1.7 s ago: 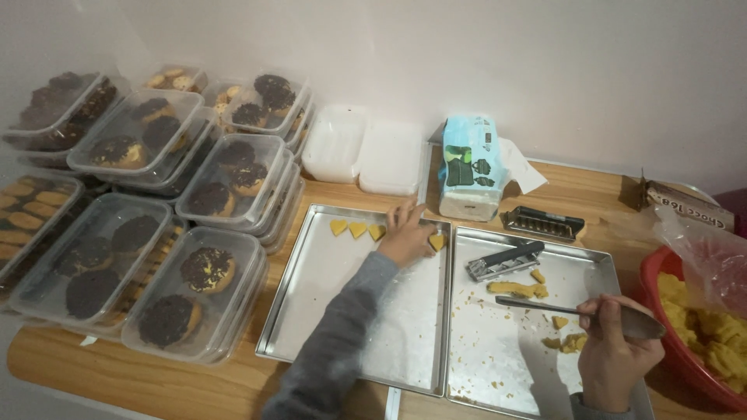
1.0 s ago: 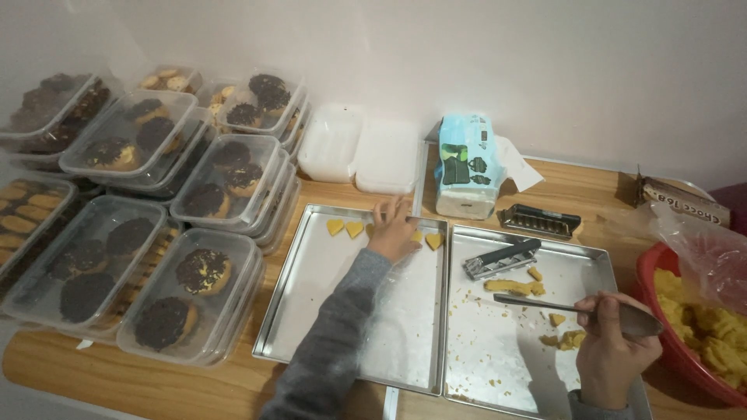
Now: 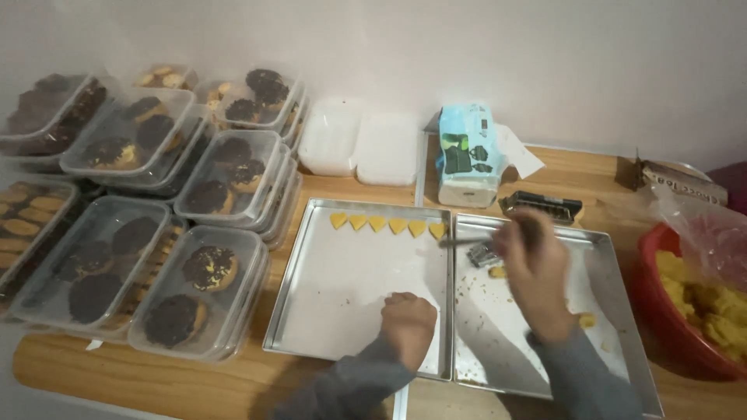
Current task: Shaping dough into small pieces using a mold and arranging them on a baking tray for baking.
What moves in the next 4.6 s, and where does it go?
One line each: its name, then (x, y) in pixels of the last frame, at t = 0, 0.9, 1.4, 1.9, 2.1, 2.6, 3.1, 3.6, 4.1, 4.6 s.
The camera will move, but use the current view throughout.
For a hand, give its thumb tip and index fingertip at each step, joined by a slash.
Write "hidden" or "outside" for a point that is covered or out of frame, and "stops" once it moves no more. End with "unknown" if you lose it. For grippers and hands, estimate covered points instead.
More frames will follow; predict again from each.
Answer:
metal spoon: (493, 238) (418, 205) (419, 206) (442, 212) (443, 212) (442, 213) (404, 200) stops
left hand: (406, 319)/(410, 315) (413, 323)/(421, 335) stops
right hand: (509, 229)/(506, 217) (421, 186)/(420, 184) (425, 193)/(420, 184) (451, 193)/(447, 190) (453, 195)/(450, 192) (455, 192)/(451, 189) (413, 182)/(413, 178) (408, 184)/(406, 178) (412, 184)/(409, 180) (407, 189)/(401, 185)

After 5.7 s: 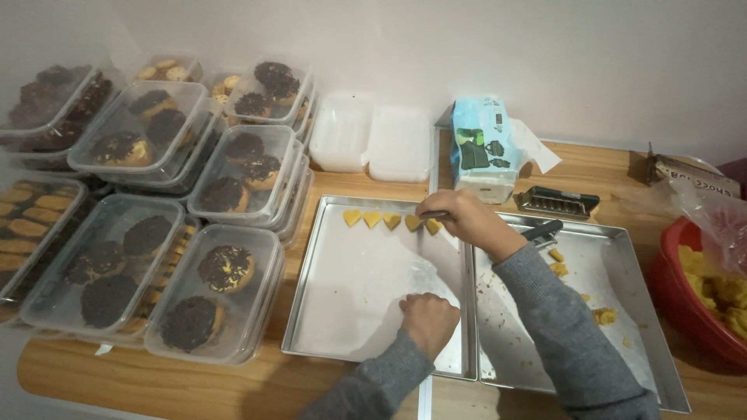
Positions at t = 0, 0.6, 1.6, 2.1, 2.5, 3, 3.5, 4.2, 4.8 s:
metal spoon: (433, 216) (405, 195) (403, 198) (411, 180) (382, 199) (384, 200) (394, 186) (371, 192) (362, 197)
left hand: (412, 325)/(431, 330) (424, 324)/(436, 334) (428, 321)/(434, 325) (416, 324)/(434, 331) (433, 321)/(444, 329) (428, 323)/(445, 329) (427, 324)/(436, 332) (435, 322)/(444, 331) (442, 321)/(433, 309)
right hand: (427, 215)/(417, 217) (422, 178)/(416, 173) (413, 184)/(408, 179) (428, 166)/(421, 161) (395, 185)/(388, 183) (394, 185)/(388, 181) (407, 171)/(400, 167) (385, 181)/(379, 176) (372, 183)/(365, 181)

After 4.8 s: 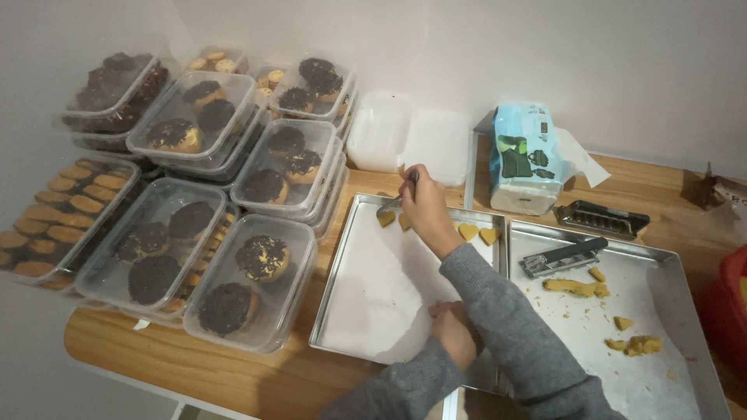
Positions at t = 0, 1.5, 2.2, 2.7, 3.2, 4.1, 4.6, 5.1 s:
metal spoon: (399, 196) (415, 197) (414, 198) (419, 193) (414, 197) (447, 197) (448, 199) (452, 210)
left hand: (467, 329)/(457, 315) (465, 323)/(452, 314) (466, 325)/(454, 314) (461, 329)/(459, 323) (463, 328)/(457, 318) (452, 333)/(464, 334) (448, 328)/(458, 317) (442, 330)/(460, 337)
right hand: (410, 182)/(403, 181) (426, 181)/(420, 178) (428, 184)/(420, 179) (432, 180)/(426, 176) (421, 195)/(412, 184) (453, 198)/(442, 191) (444, 203)/(435, 196) (459, 205)/(446, 199)

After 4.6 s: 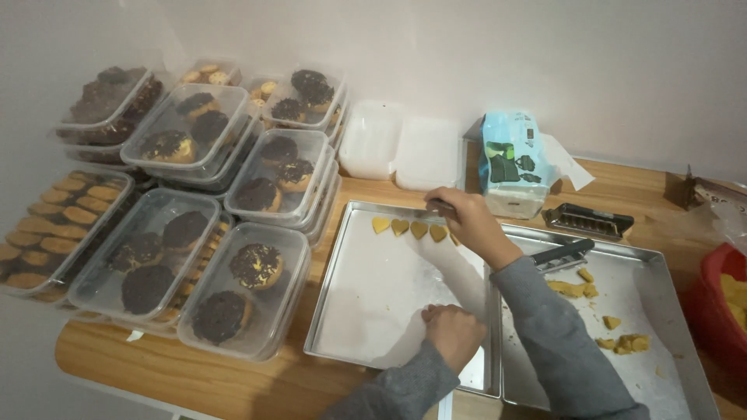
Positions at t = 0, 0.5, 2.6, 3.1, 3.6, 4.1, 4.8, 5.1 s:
metal spoon: (439, 205) (443, 216) (536, 326) (535, 328) (535, 335) stops
left hand: (443, 334)/(452, 322) (438, 336)/(455, 342) (214, 254)/(251, 282) (526, 313)/(529, 288) (501, 306)/(503, 283) (497, 306)/(501, 286) (497, 308)/(501, 288) (498, 310)/(505, 293)
right hand: (436, 209)/(426, 203) (450, 210)/(437, 205) (534, 372)/(534, 358) (534, 373)/(529, 356) outside outside outside outside

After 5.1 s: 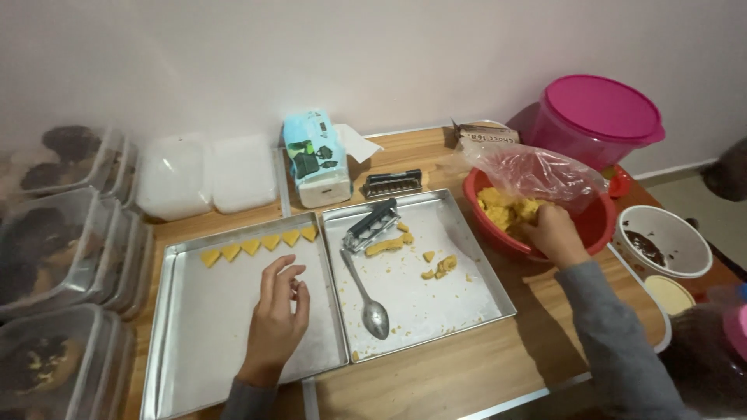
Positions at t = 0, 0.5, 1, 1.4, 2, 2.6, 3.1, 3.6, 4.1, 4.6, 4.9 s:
lump of yellow dough: hidden hidden hidden hidden hidden (513, 205) (516, 212) (514, 215) (518, 212) (517, 213) (528, 209)
right hand: (522, 227)/(534, 222) (537, 218)/(530, 199) (538, 194)/(531, 196) (492, 216)/(493, 214) (493, 219)/(493, 217) (496, 215)/(495, 202) (510, 224)/(509, 219) (505, 228)/(505, 212) (505, 226)/(504, 210) (503, 224)/(508, 215) (512, 215)/(509, 209)

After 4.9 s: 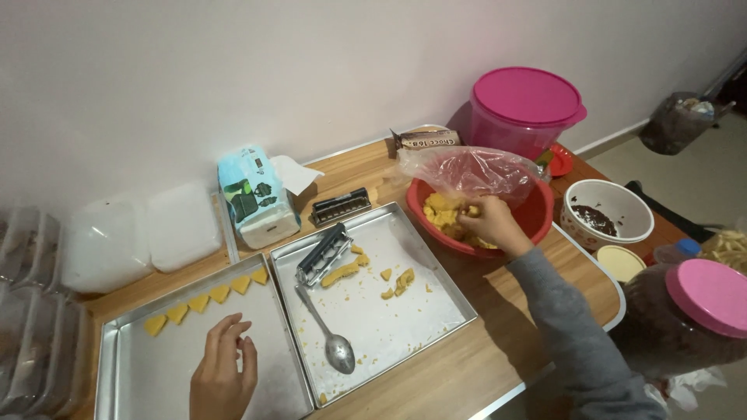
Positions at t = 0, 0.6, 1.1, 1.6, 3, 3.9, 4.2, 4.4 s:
lump of yellow dough: (472, 210) hidden hidden hidden (382, 277) hidden hidden hidden
clump of dough scraps: (402, 283) (402, 283) (388, 294) (390, 294) (382, 278) hidden hidden hidden
left hand: (249, 342)/(247, 327) (259, 344)/(262, 327) (263, 345)/(268, 328) (269, 348)/(275, 334) (350, 404)/(334, 406) (349, 401)/(335, 409) (345, 398)/(329, 415) (343, 395)/(327, 413)
right hand: (457, 219)/(455, 213) (398, 263)/(401, 264) (388, 303)/(396, 288) (399, 296)/(395, 282) (379, 286)/(376, 276) (329, 284)/(355, 258) (320, 281)/(361, 251) (320, 283)/(358, 250)

